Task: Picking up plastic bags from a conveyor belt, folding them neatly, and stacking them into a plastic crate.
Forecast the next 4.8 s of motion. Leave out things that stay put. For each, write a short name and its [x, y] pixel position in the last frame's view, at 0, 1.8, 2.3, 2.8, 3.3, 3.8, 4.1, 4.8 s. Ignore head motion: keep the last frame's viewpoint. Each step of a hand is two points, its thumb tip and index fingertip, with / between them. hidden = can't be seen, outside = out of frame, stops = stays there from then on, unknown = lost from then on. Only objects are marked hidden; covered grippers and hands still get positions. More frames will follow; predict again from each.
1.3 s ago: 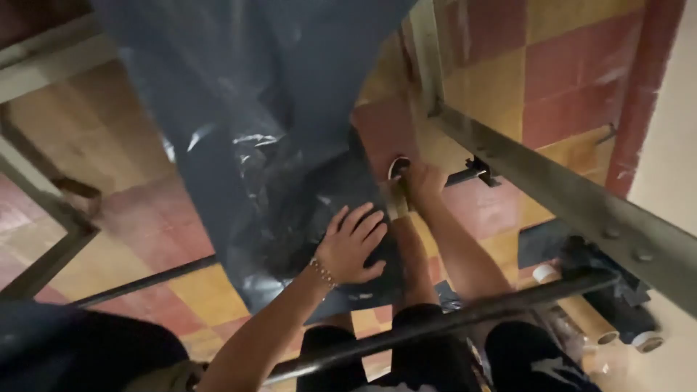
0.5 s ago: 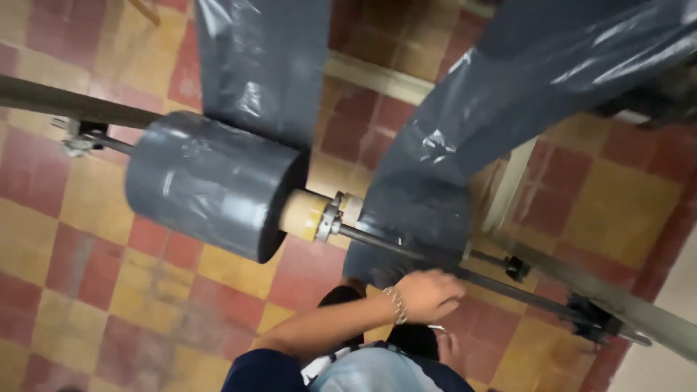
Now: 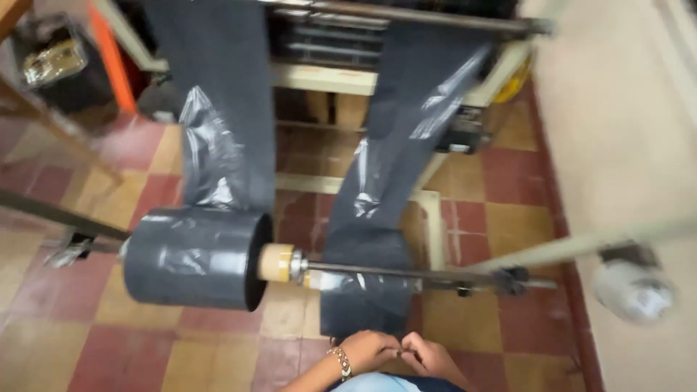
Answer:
right hand: [402, 355]/[405, 351] outside outside [694, 157]/[689, 162] [647, 68]/[640, 71] outside outside/[572, 3] outside

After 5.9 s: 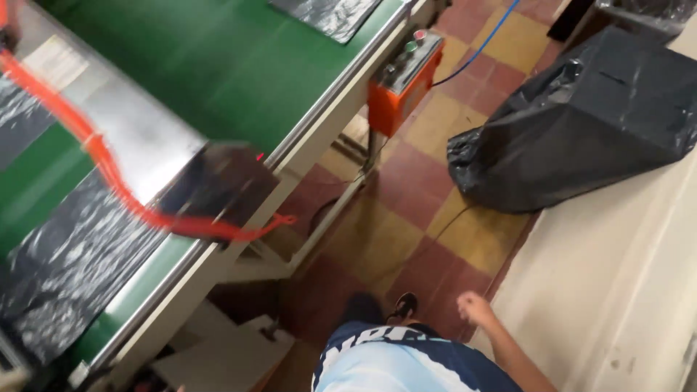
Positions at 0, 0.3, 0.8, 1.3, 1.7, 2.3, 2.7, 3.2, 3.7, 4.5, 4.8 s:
dark gray plastic bag: [327, 14] [327, 14] [327, 14] [327, 14] [327, 14] [339, 15] outside outside [332, 37] [329, 42] [335, 34]
thin blue hose: [485, 46] [485, 46] outside outside stops
right hand: [459, 298]/[457, 300] [477, 168]/[478, 167] [433, 12]/[437, 8] outside outside outside outside outside outside outside outside

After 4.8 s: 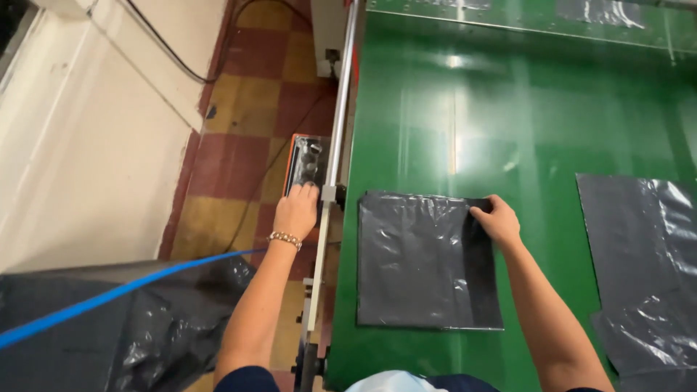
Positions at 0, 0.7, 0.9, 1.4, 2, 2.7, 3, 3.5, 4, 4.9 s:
dark gray plastic bag: [427, 261] [423, 262] [425, 263] [422, 259] [427, 256] [420, 280] [429, 288] [436, 291] [426, 290] [426, 290]
crinkled dark gray plastic bag: [645, 278] [645, 278] [645, 278] [645, 278] [645, 278] [645, 278] [645, 278] [645, 278] [645, 301] [677, 307]
left hand: [313, 198]/[316, 190] [310, 197]/[313, 186] [309, 198]/[312, 188] [309, 199]/[312, 182] [444, 285]/[441, 263] [364, 244]/[377, 248] [399, 283]/[388, 258] [435, 309]/[417, 268] [616, 341]/[609, 317] outside
right hand: [470, 209]/[481, 205] [473, 207]/[481, 201] [474, 209]/[482, 203] [476, 206]/[481, 201] [470, 212]/[481, 196] [495, 316]/[494, 314] [485, 337]/[489, 327] [529, 332]/[539, 297] [687, 315]/outside outside

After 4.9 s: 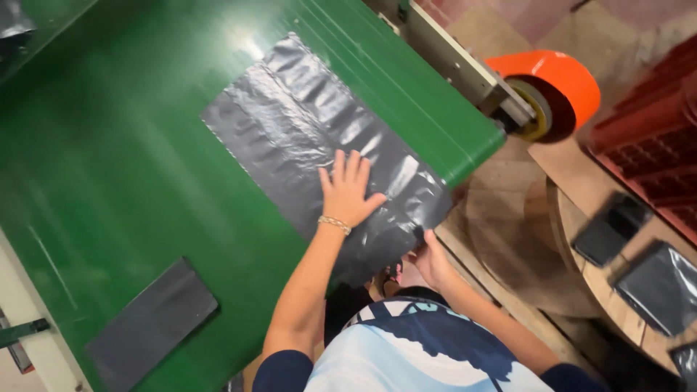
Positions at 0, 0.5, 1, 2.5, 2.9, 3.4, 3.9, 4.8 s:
dark gray plastic bag: [153, 324] [153, 324] [153, 324] [153, 324] [153, 324] [153, 324] [157, 323] [165, 366]
crinkled dark gray plastic bag: [325, 158] [289, 115] [289, 125] [305, 139] [328, 145] stops
left hand: [385, 198]/[365, 163] [227, 139]/[271, 133] [238, 132]/[232, 135] [302, 187]/[298, 191] [293, 129]/[298, 148] [249, 219]/[239, 217] [147, 357]/[149, 363] [135, 360]/[152, 355]
right hand: [429, 225]/[413, 219] [307, 102]/[307, 112] [294, 61]/[307, 34] [312, 189]/[288, 166] [352, 157]/[346, 156] [358, 157]/[361, 145] [198, 366]/[159, 365] outside

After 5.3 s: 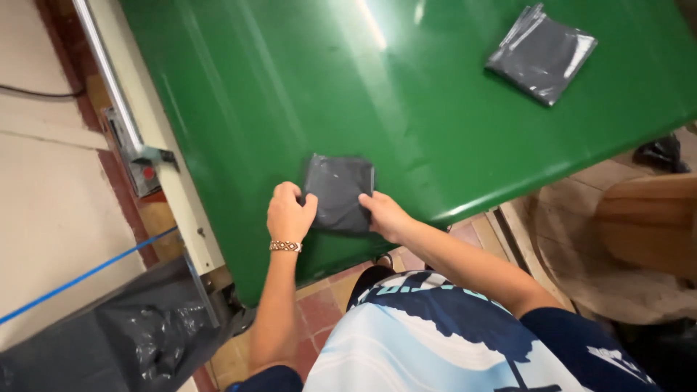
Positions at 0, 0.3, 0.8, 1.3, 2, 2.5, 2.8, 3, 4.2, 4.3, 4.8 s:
dark gray plastic bag: [339, 194] [375, 177] [553, 55] [533, 62] [659, 274] outside outside outside outside stops
crinkled dark gray plastic bag: [541, 56] [541, 56] [540, 48] [520, 68] [637, 254] outside outside outside hidden hidden hidden
left hand: [315, 195]/[299, 199] [361, 169]/[359, 160] [540, 32]/[526, 31] [518, 42]/[504, 35] outside outside outside outside outside outside [638, 318]/[623, 299]
right hand: [355, 194]/[350, 197] [398, 186]/[399, 174] [577, 55]/[619, 23] [570, 57]/[605, 25] [691, 268]/outside outside outside outside outside outside outside

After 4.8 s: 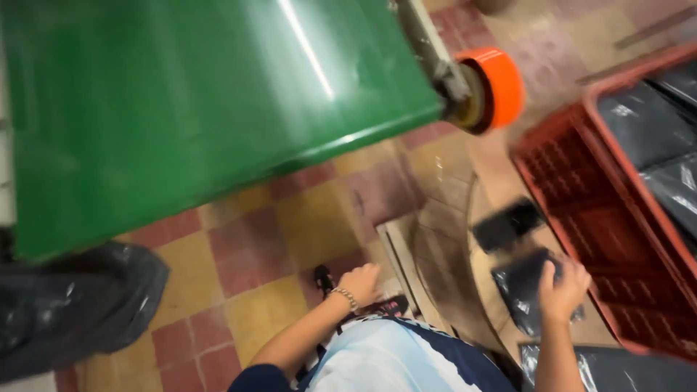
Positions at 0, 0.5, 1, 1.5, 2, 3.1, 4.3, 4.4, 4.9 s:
dark gray plastic bag: hidden hidden outside outside outside [242, 36] [240, 55] [230, 46] [232, 51]
left hand: [384, 294]/[378, 277] [255, 288]/[254, 279] [220, 260]/[223, 250] [225, 213]/[224, 199] [257, 174]/[256, 150] [210, 59]/[205, 62] [210, 110]/[209, 108] [213, 106]/[197, 94] [268, 108]/[241, 85]
right hand: [544, 261]/[547, 253] [291, 235]/[292, 234] [291, 184]/[291, 183] [312, 127]/[315, 120] [350, 136]/[370, 134] [287, 5]/[296, 14] [317, 89]/[311, 82] [309, 86]/[307, 76] [261, 91]/[261, 63]

